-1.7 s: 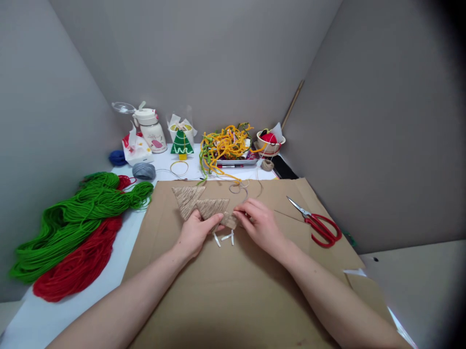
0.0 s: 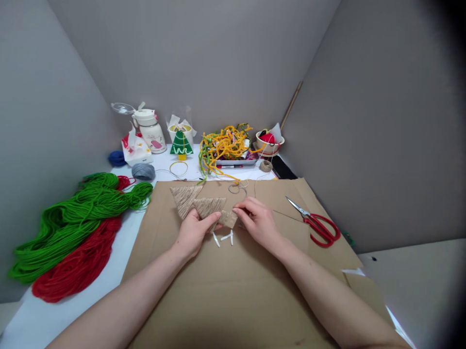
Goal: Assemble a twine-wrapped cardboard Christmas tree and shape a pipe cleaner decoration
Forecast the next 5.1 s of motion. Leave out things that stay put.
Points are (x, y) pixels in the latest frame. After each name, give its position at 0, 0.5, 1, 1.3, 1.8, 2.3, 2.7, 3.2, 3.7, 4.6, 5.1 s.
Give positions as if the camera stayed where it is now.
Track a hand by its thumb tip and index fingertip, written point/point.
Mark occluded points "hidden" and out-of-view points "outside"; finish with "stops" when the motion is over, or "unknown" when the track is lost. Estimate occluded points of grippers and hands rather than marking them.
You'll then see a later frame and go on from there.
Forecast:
twine-wrapped cardboard tree: (203, 207) (203, 207) (192, 202) (194, 203) (203, 206) (194, 202) (195, 204) (203, 206) (199, 204) (200, 205) (207, 209)
left hand: (221, 213)/(217, 208) (220, 213)/(217, 208) (211, 206)/(209, 203) (214, 208)/(210, 205) (221, 213)/(216, 208) (213, 207)/(211, 203) (215, 209)/(211, 206) (221, 213)/(216, 207) (216, 210)/(213, 204) (219, 212)/(214, 208) (224, 216)/(221, 211)
right hand: (238, 210)/(236, 213) (237, 209)/(235, 213) (220, 230)/(219, 234) (226, 226)/(224, 228) (238, 210)/(236, 214) (221, 228)/(219, 231) (224, 229)/(225, 232) (239, 210)/(236, 214) (228, 222)/(223, 224) (235, 217)/(234, 219) (237, 219)/(237, 224)

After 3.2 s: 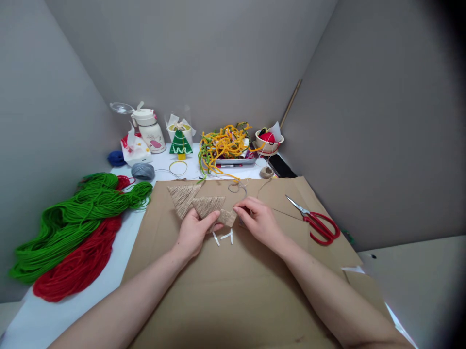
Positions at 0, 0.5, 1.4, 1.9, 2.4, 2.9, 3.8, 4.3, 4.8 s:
twine-wrapped cardboard tree: (202, 206) (199, 203) (200, 205) (206, 208) (208, 205) (207, 203) (206, 204) (189, 203) (192, 205)
left hand: (220, 212)/(215, 206) (216, 209)/(213, 203) (218, 211)/(214, 207) (223, 215)/(220, 209) (220, 214)/(223, 210) (226, 218)/(223, 211) (224, 219)/(222, 215) (215, 209)/(214, 210) (220, 213)/(219, 215)
right hand: (238, 209)/(236, 212) (227, 221)/(223, 222) (234, 216)/(233, 218) (237, 218)/(237, 223) (238, 216)/(239, 219) (233, 215)/(233, 220) (234, 213)/(232, 215) (222, 228)/(221, 230) (230, 222)/(229, 224)

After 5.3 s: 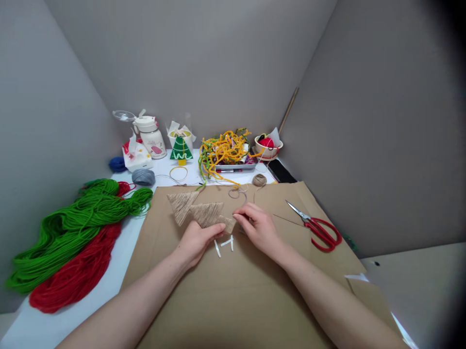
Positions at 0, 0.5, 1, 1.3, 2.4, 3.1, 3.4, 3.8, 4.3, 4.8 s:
twine-wrapped cardboard tree: (200, 212) (192, 211) (191, 212) (197, 212) (199, 212) (190, 211) (191, 211) (197, 211) (198, 211) (191, 210)
ball of jute twine: (259, 180) (258, 182) (260, 185) (260, 185) (260, 185) (258, 190) (258, 189) (258, 189) (258, 189) (256, 194)
left hand: (226, 226)/(225, 216) (218, 218)/(217, 217) (219, 218)/(218, 218) (223, 223)/(223, 220) (222, 222)/(222, 221) (217, 218)/(216, 216) (219, 219)/(217, 219) (222, 224)/(222, 220) (222, 223)/(222, 222) (217, 218)/(216, 218)
right hand: (238, 216)/(235, 219) (225, 230)/(226, 235) (226, 232)/(225, 233) (236, 219)/(233, 220) (237, 215)/(234, 219) (223, 234)/(225, 238) (232, 226)/(231, 226) (236, 220)/(233, 220) (237, 215)/(233, 218) (223, 234)/(225, 238)

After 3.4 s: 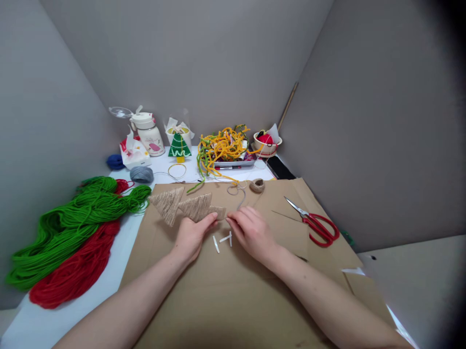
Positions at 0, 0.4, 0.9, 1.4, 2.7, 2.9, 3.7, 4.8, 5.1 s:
twine-wrapped cardboard tree: (189, 207) (195, 207) (196, 208) (190, 206) (199, 208) (198, 208) (191, 207) (202, 209) (203, 209)
ball of jute twine: (257, 185) (257, 185) (257, 185) (254, 190) (254, 190) (253, 192) stops
left hand: (217, 215)/(216, 216) (221, 220)/(221, 216) (221, 219)/(220, 218) (215, 214)/(214, 214) (221, 220)/(222, 216) (219, 219)/(220, 215) (217, 215)/(217, 214) (224, 224)/(225, 220) (224, 224)/(224, 219)
right hand: (230, 222)/(229, 222) (235, 216)/(232, 216) (236, 211)/(232, 215) (222, 230)/(224, 234) (234, 214)/(230, 217) (231, 218)/(228, 223) (226, 227)/(226, 230) (236, 221)/(235, 225) (235, 221)/(235, 225)

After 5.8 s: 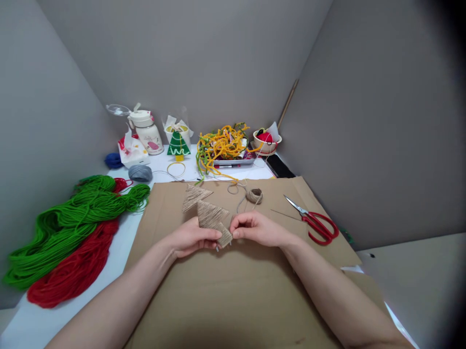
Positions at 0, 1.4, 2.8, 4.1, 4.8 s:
twine-wrapped cardboard tree: (208, 214) (199, 207) (214, 192) (211, 197) (207, 195)
left hand: (221, 236)/(225, 228) (220, 222)/(220, 216) (222, 219)/(219, 224) (227, 226)/(227, 217) (224, 223)/(223, 217)
right hand: (233, 234)/(233, 236) (232, 214)/(229, 218) (230, 214)/(232, 220) (228, 223)/(229, 226) (230, 220)/(229, 224)

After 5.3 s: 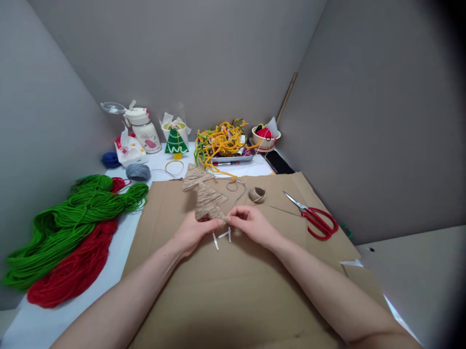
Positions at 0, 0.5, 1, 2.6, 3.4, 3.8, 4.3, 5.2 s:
twine-wrapped cardboard tree: (206, 196) (205, 195) (203, 195) (197, 193) (194, 193) (194, 192) (198, 193) (199, 194)
red-handled scissors: (310, 214) (310, 214) (310, 214) (310, 214) (326, 228) (313, 253) (248, 257) (251, 256)
rectangular cardboard scrap: (289, 226) (289, 226) (289, 226) (289, 226) (277, 245) (259, 236) stops
left hand: (223, 222)/(222, 216) (222, 222)/(219, 216) (221, 220)/(220, 212) (215, 214)/(211, 210) (214, 213)/(210, 210) (214, 213)/(209, 210) (216, 218)/(213, 212) (217, 218)/(214, 212)
right hand: (228, 217)/(228, 223) (228, 218)/(229, 222) (231, 212)/(226, 217) (280, 202)/(276, 197) (326, 239)/(329, 232) (303, 275)/(298, 239) (239, 263)/(245, 266) (241, 264)/(255, 267)

